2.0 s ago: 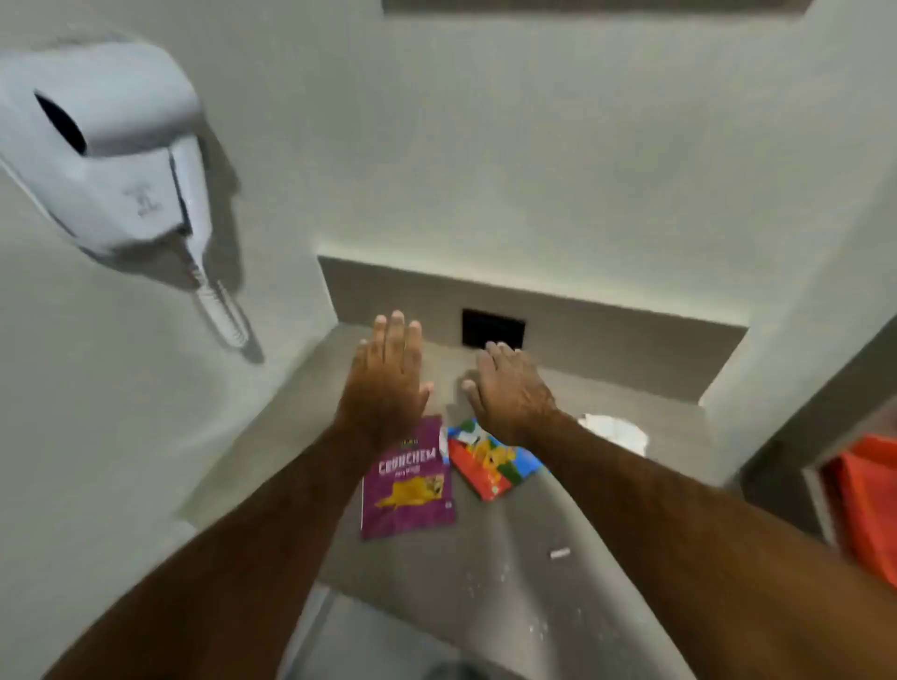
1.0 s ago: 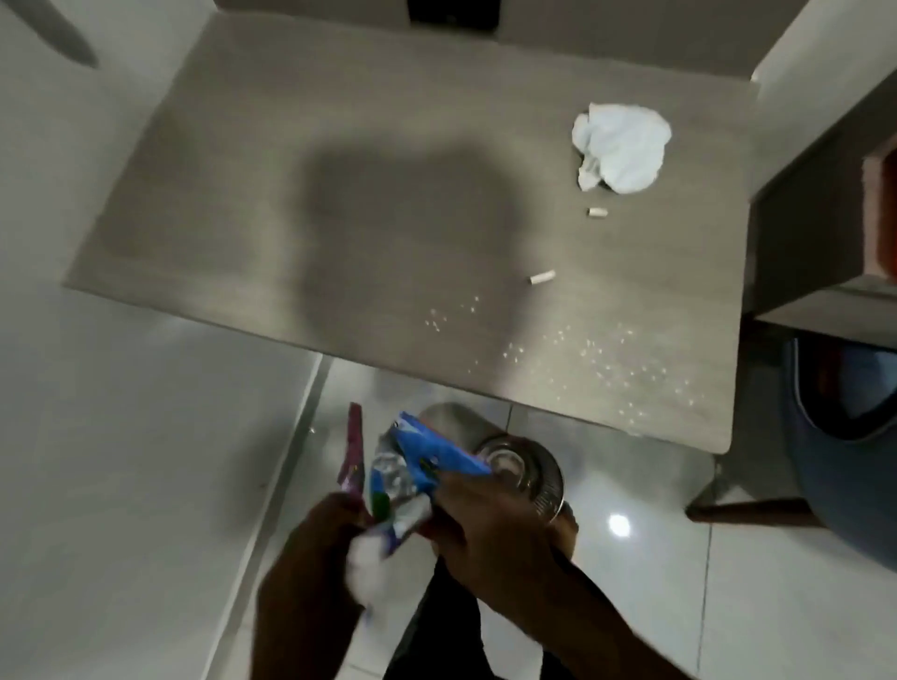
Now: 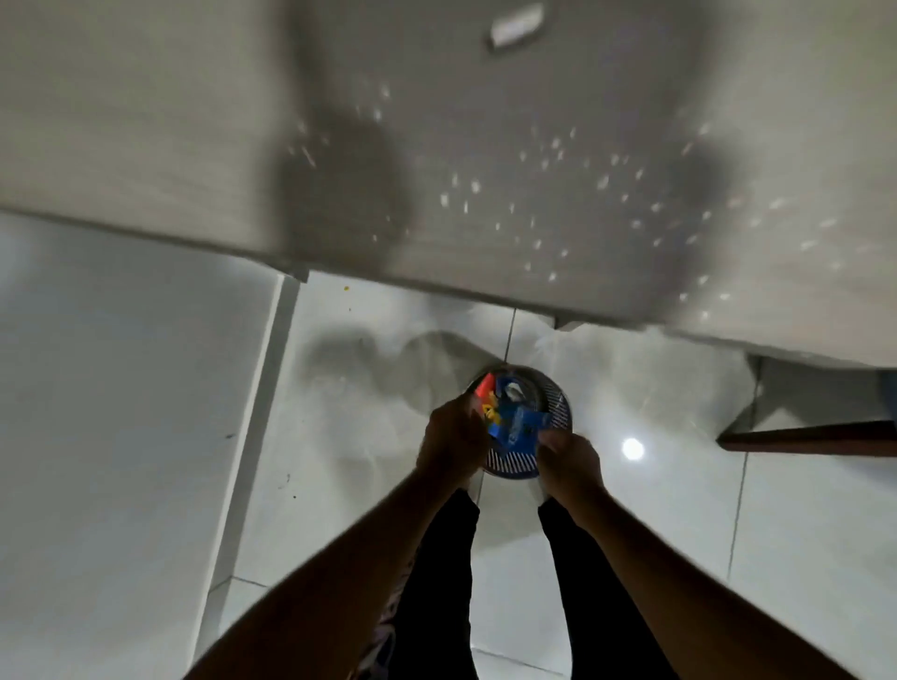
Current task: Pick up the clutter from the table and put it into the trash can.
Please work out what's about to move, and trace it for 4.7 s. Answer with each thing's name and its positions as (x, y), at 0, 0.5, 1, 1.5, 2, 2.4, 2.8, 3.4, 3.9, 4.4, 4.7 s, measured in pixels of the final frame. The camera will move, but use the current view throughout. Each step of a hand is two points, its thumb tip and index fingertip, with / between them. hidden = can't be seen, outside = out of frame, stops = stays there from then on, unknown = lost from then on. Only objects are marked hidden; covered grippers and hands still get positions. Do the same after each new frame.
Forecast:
crumpled white tissue: outside outside outside outside (600, 404) (478, 451) (520, 398) stops
small off-white tissue: hidden hidden hidden outside (701, 404) (532, 465) (534, 408) hidden hidden hidden hidden
left hand: (479, 413)/(483, 406) (449, 143)/(455, 177) outside outside (481, 369)/(535, 382) (476, 452)/(470, 449) (489, 446)/(484, 431) (482, 184)/(501, 194) outside/(510, 11) (446, 438)/(451, 432) (495, 417)/(499, 422)
right hand: (544, 447)/(539, 449) (761, 37)/(703, 91) outside outside (721, 417)/(748, 403) (535, 480)/(535, 475) (525, 454)/(541, 449) (694, 188)/(726, 152) outside (556, 451)/(540, 437) (530, 437)/(527, 436)

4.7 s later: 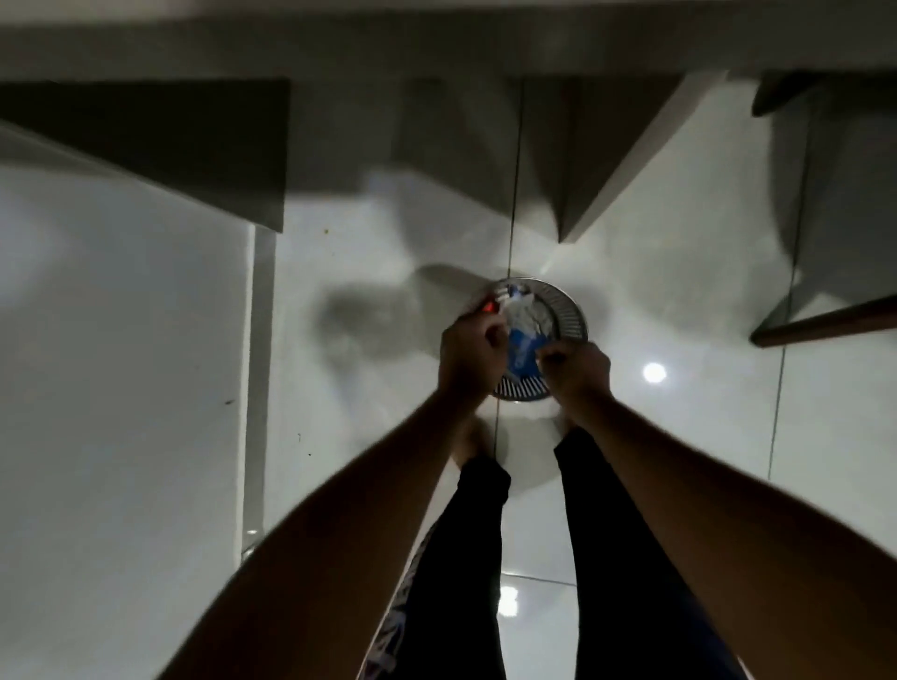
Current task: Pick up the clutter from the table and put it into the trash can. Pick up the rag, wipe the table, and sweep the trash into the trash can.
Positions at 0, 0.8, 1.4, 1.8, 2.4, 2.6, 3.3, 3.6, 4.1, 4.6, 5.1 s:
red rag: hidden hidden hidden hidden (723, 432) (618, 390) (625, 365) outside outside hidden (390, 84)
metal mesh trash can: (527, 338) (527, 338) (527, 338) (527, 338) (527, 338) (522, 338) (492, 330) (494, 345) (512, 311) (276, 308) (219, 342)

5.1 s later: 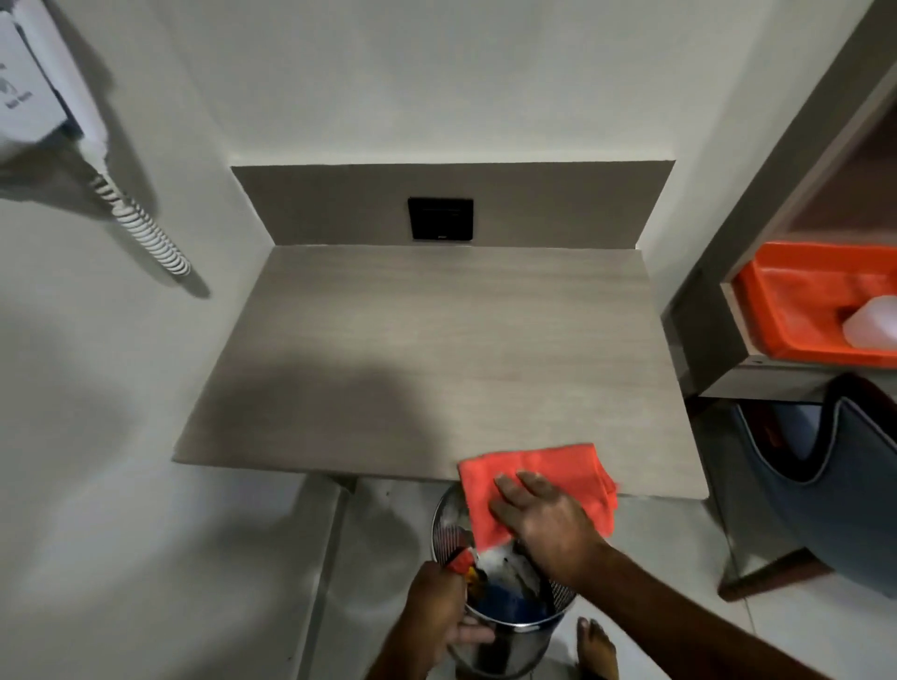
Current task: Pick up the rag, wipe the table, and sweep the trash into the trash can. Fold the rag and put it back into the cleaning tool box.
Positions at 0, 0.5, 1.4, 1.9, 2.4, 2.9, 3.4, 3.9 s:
red rag: (538, 488) (575, 468) (618, 615) (621, 602) (846, 565) (879, 369) (838, 276) (816, 287)
metal mesh trash can: (502, 575) (562, 598) (592, 598) (603, 610) (603, 610) hidden hidden hidden
left hand: (472, 567)/(487, 580) (530, 589)/(533, 612) (578, 626)/(584, 629) (625, 579)/(617, 589) (852, 558)/(849, 554) (882, 284)/outside (830, 245)/(833, 235) (796, 258)/(793, 240)
right hand: (532, 556)/(506, 524) (568, 500)/(556, 477) (621, 624)/(618, 596) (633, 653)/(644, 607) (810, 609)/(889, 576) (882, 424)/(878, 417) (858, 316)/(852, 303) (827, 312)/(815, 322)

